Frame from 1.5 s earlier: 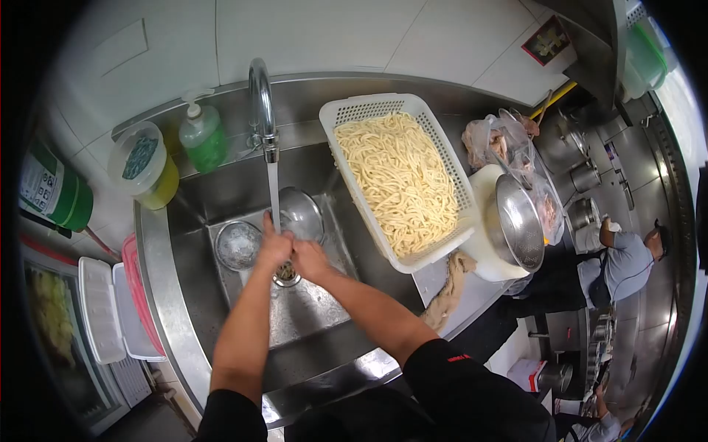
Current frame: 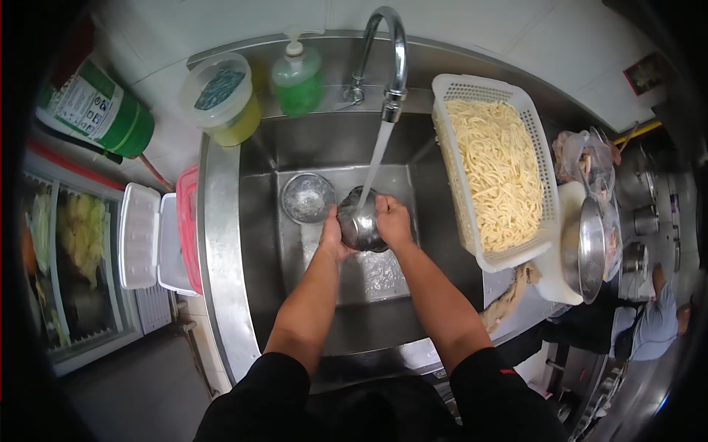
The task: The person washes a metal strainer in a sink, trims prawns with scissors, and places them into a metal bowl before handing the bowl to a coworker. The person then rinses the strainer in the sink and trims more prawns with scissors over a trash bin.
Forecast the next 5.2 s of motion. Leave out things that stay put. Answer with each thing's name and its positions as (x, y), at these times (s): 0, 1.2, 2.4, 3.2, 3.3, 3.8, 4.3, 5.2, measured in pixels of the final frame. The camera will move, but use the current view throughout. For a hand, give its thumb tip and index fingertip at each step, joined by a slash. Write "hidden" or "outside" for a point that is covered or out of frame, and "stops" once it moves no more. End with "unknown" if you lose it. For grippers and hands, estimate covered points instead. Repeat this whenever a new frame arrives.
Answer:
steel mixing bowl: (363, 220) (538, 392) outside stops
raw prawn: hidden hidden outside outside outside outside (536, 415) (508, 441)
left hand: (336, 204)/(355, 210) (524, 384)/(551, 377) outside outside outside outside (540, 423)/(538, 421) outside/(514, 441)
right hand: (380, 196)/(378, 202) (540, 413)/(530, 397) outside outside outside outside outside outside

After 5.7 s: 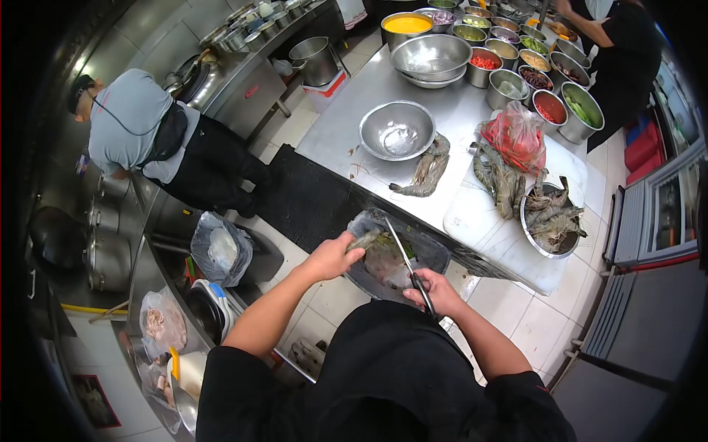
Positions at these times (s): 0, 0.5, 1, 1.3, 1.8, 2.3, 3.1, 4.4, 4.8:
black-handled scissors: (415, 276) (405, 245) (403, 203) (403, 191) (432, 177) (501, 221) (411, 244) (380, 271) (378, 264)
raw prawn: (360, 242) (363, 123) (375, 129) (380, 115) (399, 138) stops
raw prawn: (438, 149) (438, 149) (438, 149) (438, 149) (438, 149) (438, 127) (315, 187) (333, 235) (326, 182)
left hand: (362, 253)/(353, 249) (369, 136)/(356, 119) (389, 140)/(387, 141) (392, 126)/(389, 128) (399, 117)/(385, 106) (459, 134)/(454, 135) (311, 181)/(322, 181) (330, 246)/(325, 235) (324, 186)/(320, 183)
right hand: (405, 294)/(409, 277) (393, 276)/(397, 242) (394, 223)/(391, 203) (391, 201)/(394, 196) (418, 194)/(425, 180) (480, 246)/(490, 219) (402, 279)/(408, 239) (371, 289)/(376, 275) (369, 291)/(376, 255)

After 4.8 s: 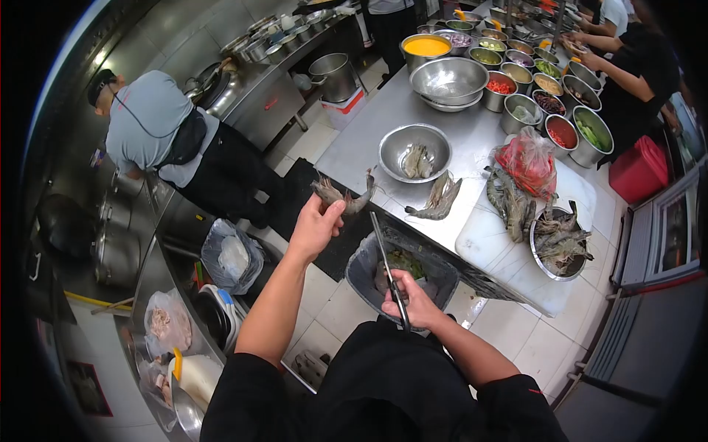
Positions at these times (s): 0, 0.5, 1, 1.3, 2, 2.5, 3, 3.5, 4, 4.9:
black-handled scissors: (391, 282) (407, 250) (438, 210) (485, 220) (423, 272) (335, 288) (363, 284) (386, 284) (391, 259) (450, 201)
raw prawn: (345, 200) (387, 182) (401, 139) (421, 159) hidden hidden hidden hidden hidden hidden
raw prawn: (433, 200) (433, 200) (433, 200) (440, 193) (310, 258) (299, 263) (323, 247) (340, 241) (371, 187) (417, 158)
left hand: (343, 204)/(340, 201) (398, 190)/(396, 191) (411, 147)/(401, 145) (447, 223)/(443, 208) (305, 252)/(313, 245) (288, 243)/(300, 254) (322, 257)/(312, 250) (337, 253)/(330, 240) (372, 185)/(372, 188) (398, 140)/(391, 135)
right hand: (381, 308)/(389, 273) (398, 266)/(400, 248) (424, 219)/(429, 213) (469, 236)/(478, 219) (411, 300)/(422, 268) (338, 321)/(334, 288) (359, 308)/(360, 285) (377, 303)/(384, 286) (380, 287)/(386, 257) (434, 214)/(442, 204)

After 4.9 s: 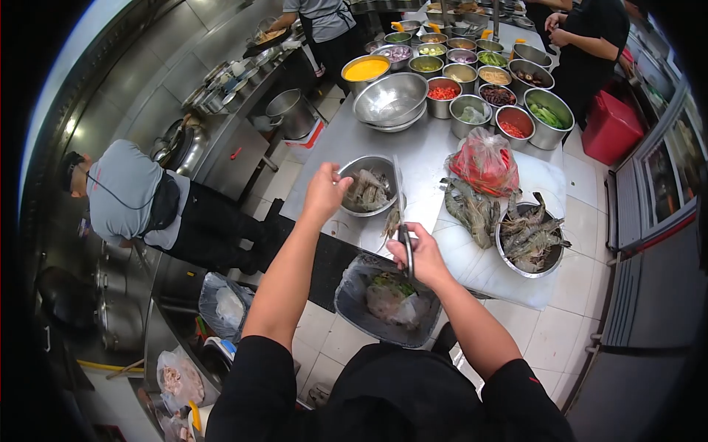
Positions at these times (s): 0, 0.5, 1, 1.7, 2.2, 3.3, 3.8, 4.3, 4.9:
black-handled scissors: (403, 227) (436, 252) (438, 256) (381, 310) (346, 310) (359, 310) (361, 293) (344, 300) (369, 266)
raw prawn: (393, 220) (406, 207) (414, 224) (318, 285) (322, 290) (310, 264) (308, 265) (315, 223) (336, 200)
left hand: (344, 177)/(338, 174) (395, 228)/(397, 214) (413, 228)/(408, 224) (311, 285)/(316, 283) (315, 295)/(319, 301) (301, 277)/(293, 270) (297, 277)/(288, 270) (310, 227)/(314, 226) (350, 210)/(349, 210)
right hand: (387, 244)/(397, 231) (423, 271)/(432, 254) (426, 275)/(434, 256) (378, 337)/(380, 307) (338, 327)/(344, 314) (359, 341)/(375, 304) (367, 320)/(379, 294) (339, 329)/(343, 300) (360, 280)/(366, 272)

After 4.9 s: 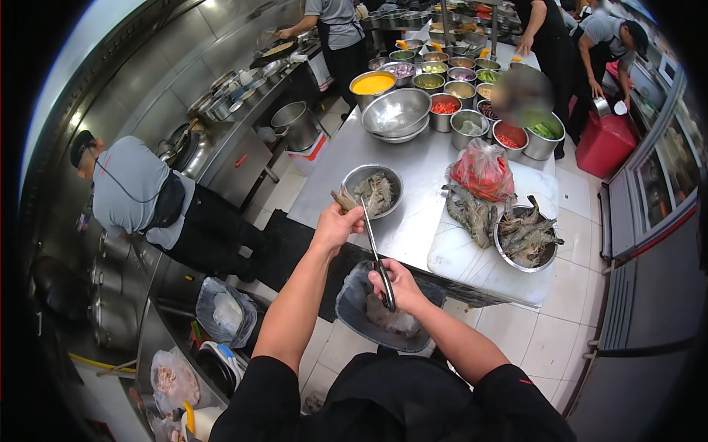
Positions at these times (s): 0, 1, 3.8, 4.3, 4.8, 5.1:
steel mixing bowl: (372, 191) (376, 186) hidden (553, 17) stops
black-handled scissors: (377, 262) (484, 278) hidden hidden hidden hidden
right hand: (369, 274)/(374, 269) (470, 291)/(481, 278) unknown

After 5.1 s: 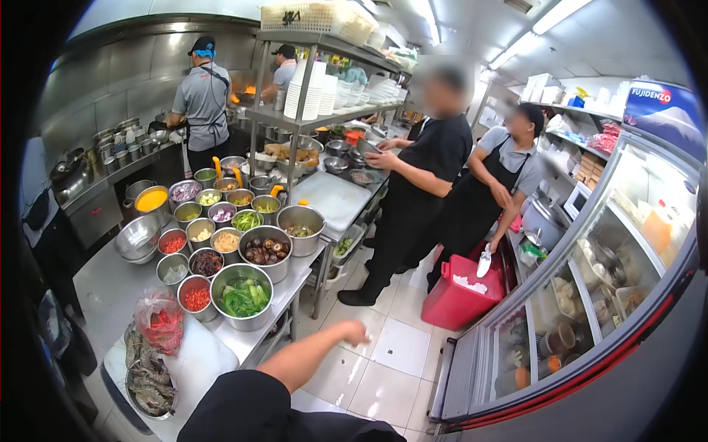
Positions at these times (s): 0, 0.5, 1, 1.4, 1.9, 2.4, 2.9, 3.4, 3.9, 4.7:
black-handled scissors: hidden hidden hidden hidden (317, 402) (212, 394) (181, 374) hidden (83, 341) hidden
left hand: (371, 339)/(363, 333) (322, 367)/(313, 354) (316, 388)/(305, 379) (324, 395)/(318, 381) (115, 338)/(116, 336) (133, 359)/(128, 346) (83, 370)/(78, 361) unknown
right hand: (385, 430)/(387, 437) (379, 436)/outside outside (375, 436)/(382, 439) (303, 411)/(322, 398) (206, 411)/(219, 394) (175, 387)/(182, 368) unknown

